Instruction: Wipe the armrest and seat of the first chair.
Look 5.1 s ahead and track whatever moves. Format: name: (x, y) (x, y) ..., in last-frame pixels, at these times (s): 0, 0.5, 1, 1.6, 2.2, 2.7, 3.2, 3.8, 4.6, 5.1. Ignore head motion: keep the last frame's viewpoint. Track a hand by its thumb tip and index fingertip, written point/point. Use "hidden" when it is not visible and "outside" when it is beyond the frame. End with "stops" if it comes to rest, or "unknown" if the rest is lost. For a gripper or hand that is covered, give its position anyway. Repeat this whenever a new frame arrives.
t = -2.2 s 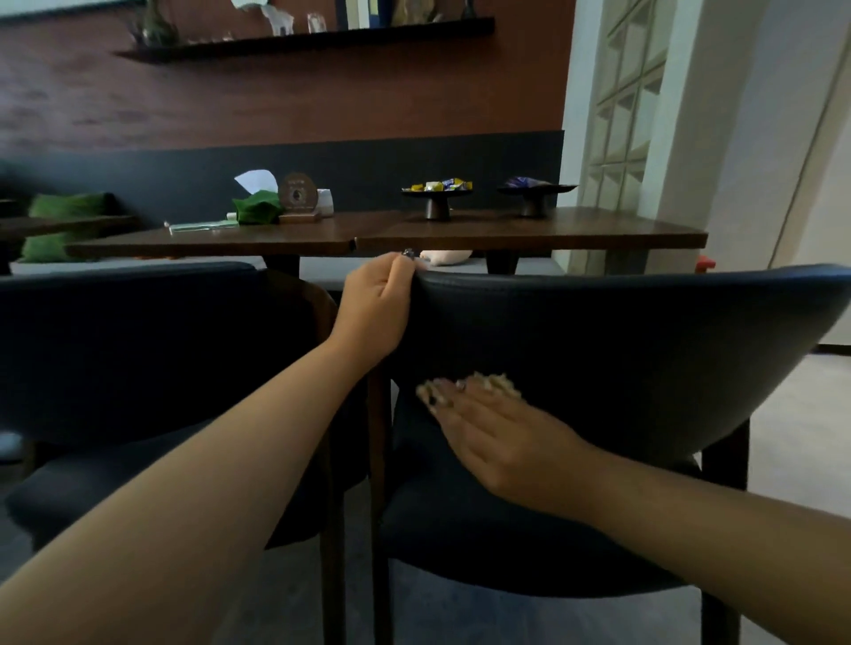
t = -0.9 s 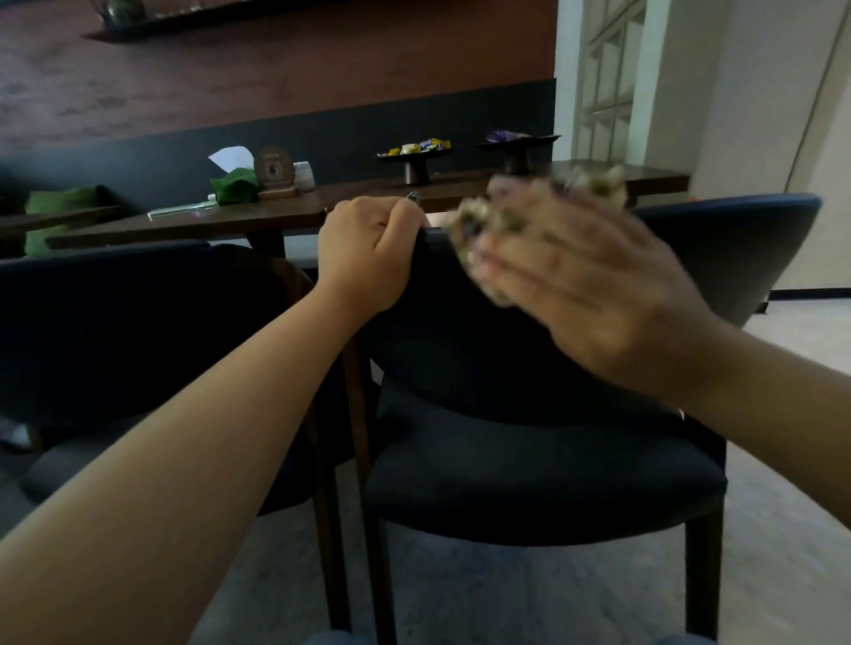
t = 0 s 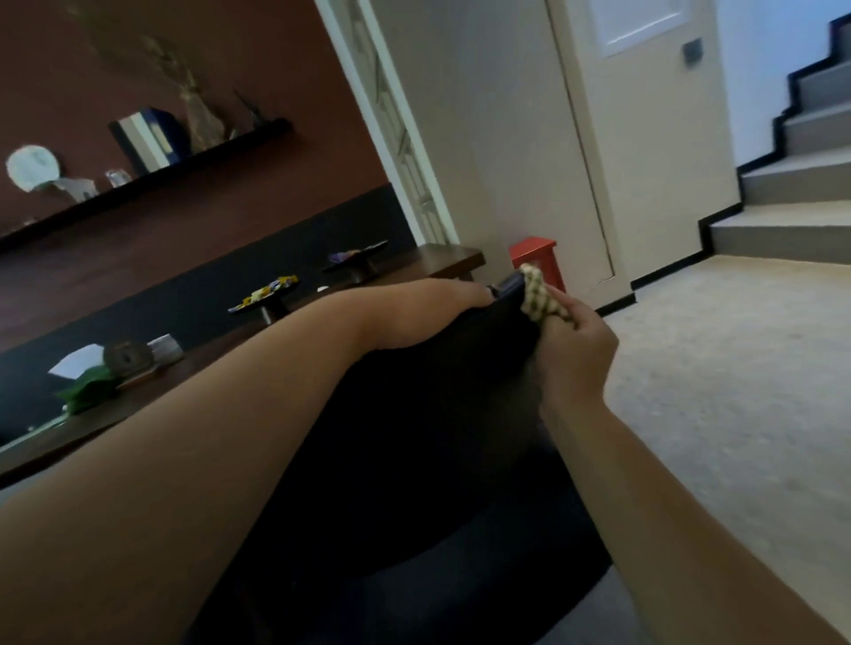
green and beige checkered cloth: (539, 295) (543, 291) (548, 346) (531, 266) (552, 373) (534, 435) (546, 382) (479, 490) (538, 296) (281, 437)
left hand: (493, 286)/(483, 323) (491, 300)/(485, 317) (494, 293)/(486, 319) (492, 294)/(505, 315) (493, 290)/(499, 318) (491, 290)/(494, 322) (396, 435)/(400, 363) (321, 586)/(253, 577) (288, 547)/(327, 509) (286, 561)/(340, 515)
right hand: (544, 315)/(536, 279) (543, 296)/(531, 311) (545, 350)/(544, 355) (547, 270)/(524, 273) (544, 380)/(532, 372) (526, 449)/(543, 414) (550, 361)/(548, 348) (451, 518)/(500, 467) (538, 306)/(520, 291) (291, 471)/(295, 406)

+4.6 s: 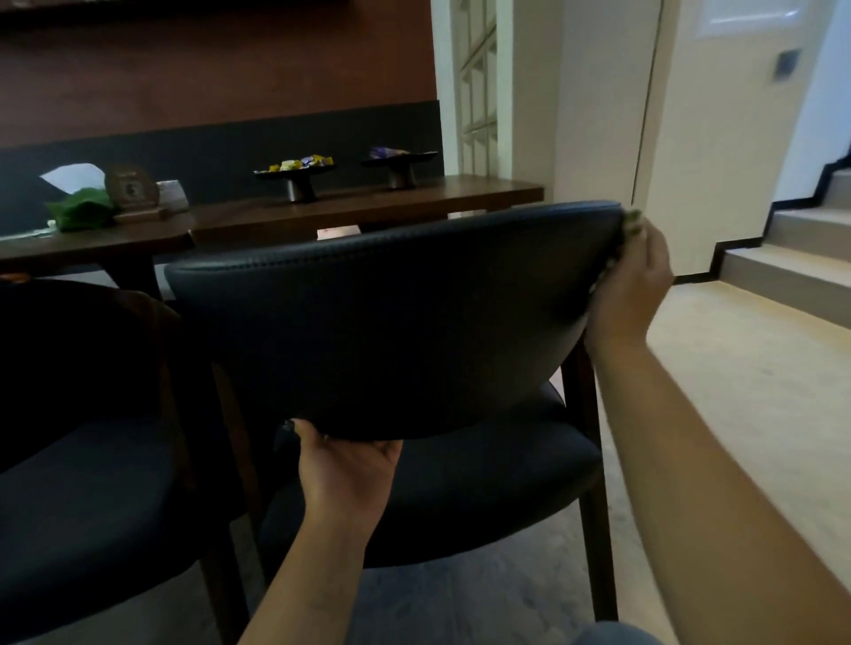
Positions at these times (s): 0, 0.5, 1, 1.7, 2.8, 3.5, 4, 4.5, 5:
green and beige checkered cloth: (630, 229) (386, 265) (349, 331) (617, 267) (418, 403) (514, 315) (508, 410) (536, 375) (585, 326)
left hand: (309, 399)/(347, 378) (302, 411)/(354, 390) (315, 414)/(359, 386) (293, 408)/(322, 403) (304, 412)/(368, 398) (335, 428)/(379, 406) (406, 422)/(448, 398) (410, 431)/(451, 403) (444, 436)/(460, 419)
right hand: (627, 237)/(611, 219) (385, 302)/(411, 237) (317, 381)/(278, 344) (613, 278)/(600, 258) (401, 450)/(372, 435) (506, 357)/(480, 332) (534, 417)/(505, 391) (522, 404)/(554, 360) (573, 354)/(594, 310)

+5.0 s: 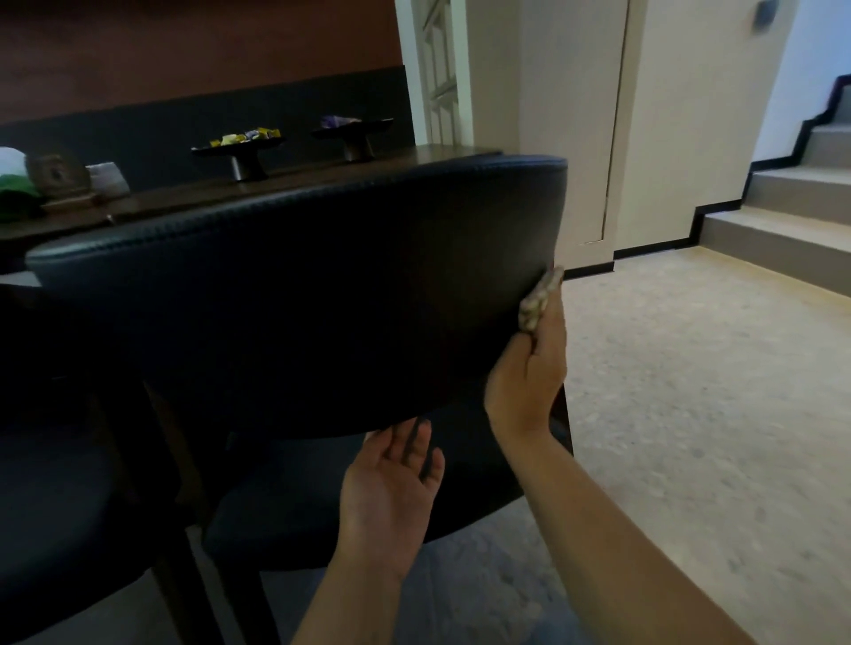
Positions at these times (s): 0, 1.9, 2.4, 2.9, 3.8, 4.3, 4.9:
green and beige checkered cloth: (537, 302) hidden (173, 344) (364, 238) (339, 531) (329, 538) (313, 542)

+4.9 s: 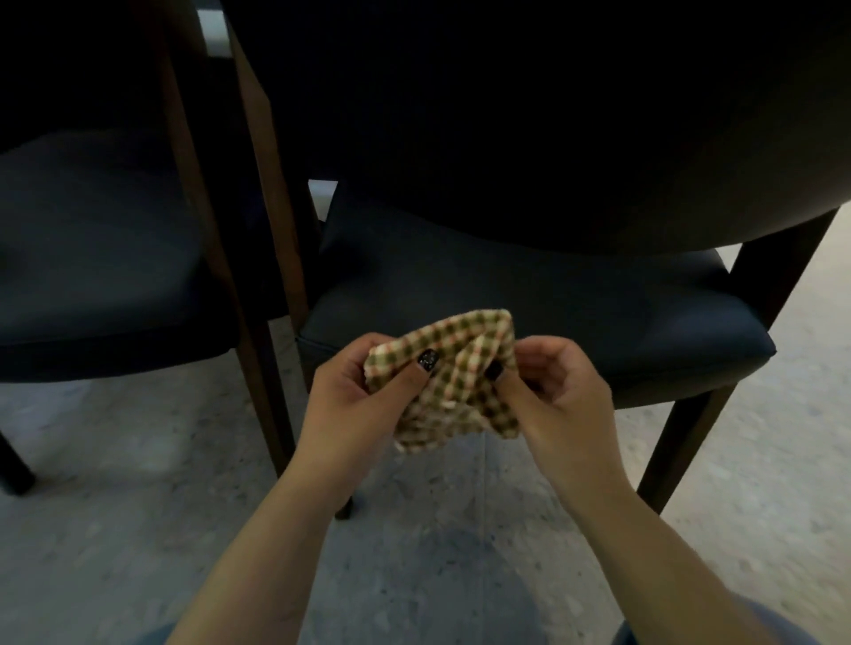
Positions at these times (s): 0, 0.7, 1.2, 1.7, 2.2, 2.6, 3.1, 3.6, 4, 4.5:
green and beige checkered cloth: (449, 376) (464, 406) (465, 395) (467, 419) (432, 425) (450, 322) (339, 297) (509, 328) (708, 330) (776, 353)
left hand: (429, 360)/(428, 361) (395, 332)/(399, 331) (364, 326)/(385, 324) (441, 399)/(473, 406) (430, 369)/(419, 361) (279, 382)/(287, 375) (281, 376)/(280, 365) (428, 388)/(422, 313) (460, 401)/(452, 327) (454, 406)/(454, 326)
right hand: (495, 362)/(506, 346) (556, 431)/(534, 409) (554, 350)/(551, 345) (496, 387)/(522, 376) (475, 379)/(450, 381) (472, 312)/(482, 283) (330, 344)/(298, 302) (522, 379)/(486, 341) (727, 395)/(703, 337) (747, 395)/(781, 346)

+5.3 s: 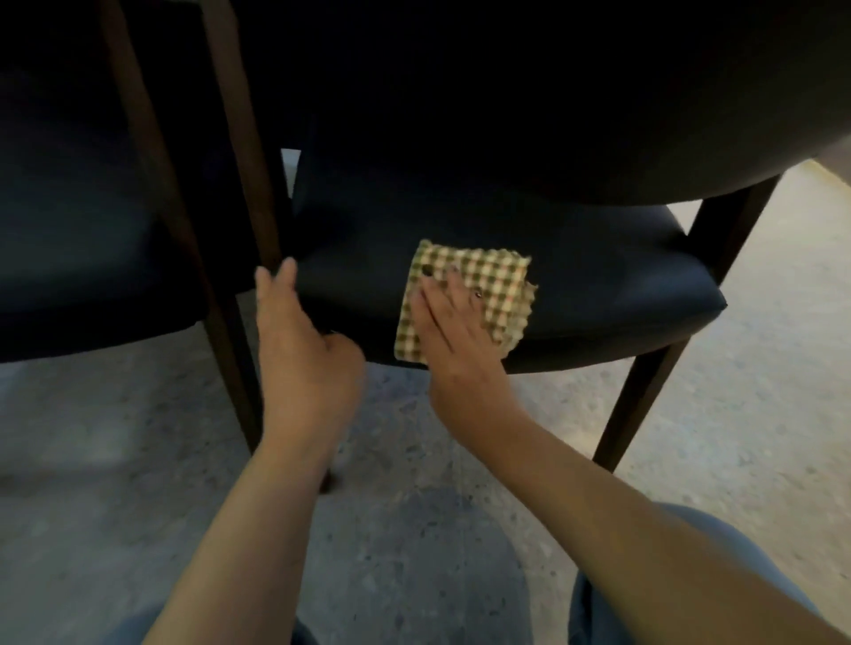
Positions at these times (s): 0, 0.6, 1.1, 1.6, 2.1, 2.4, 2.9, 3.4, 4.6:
green and beige checkered cloth: (472, 295) (297, 275) (307, 292) (425, 339) (580, 337) (667, 331) (713, 319) (715, 220) (350, 248)
left hand: (329, 335)/(276, 255) (234, 377)/(183, 307) (278, 364)/(254, 296) (356, 361)/(369, 267) (392, 361)/(409, 284) (388, 361)/(406, 285) (392, 360)/(412, 281) (388, 360)/(413, 282) (317, 360)/(297, 306)
right hand: (446, 342)/(427, 286) (288, 353)/(268, 315) (327, 370)/(309, 346) (476, 405)/(457, 396) (645, 380)/(602, 374) (698, 407)/(657, 376) (682, 343)/(713, 307) (719, 250)/(714, 223) (326, 301)/(307, 249)

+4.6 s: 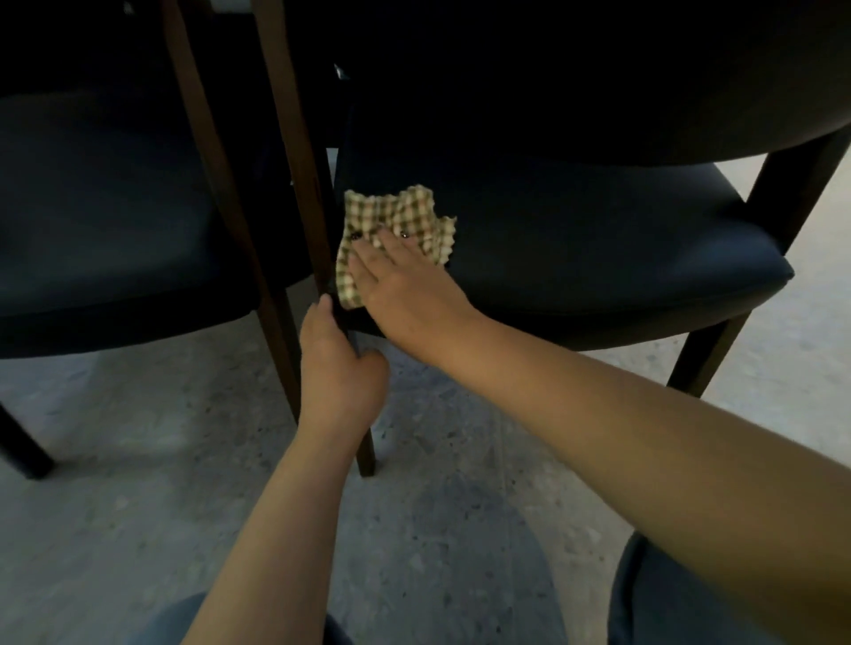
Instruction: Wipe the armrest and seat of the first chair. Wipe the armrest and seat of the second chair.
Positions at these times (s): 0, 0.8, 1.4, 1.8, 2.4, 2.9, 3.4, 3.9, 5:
green and beige checkered cloth: (392, 233) (763, 237) (634, 246) hidden outside outside outside outside outside
left hand: (365, 342)/(344, 292) (435, 334)/(363, 265) (564, 263)/(556, 186) unknown
right hand: (372, 285)/(351, 236) (732, 283)/(735, 227) (654, 222)/(683, 165) unknown

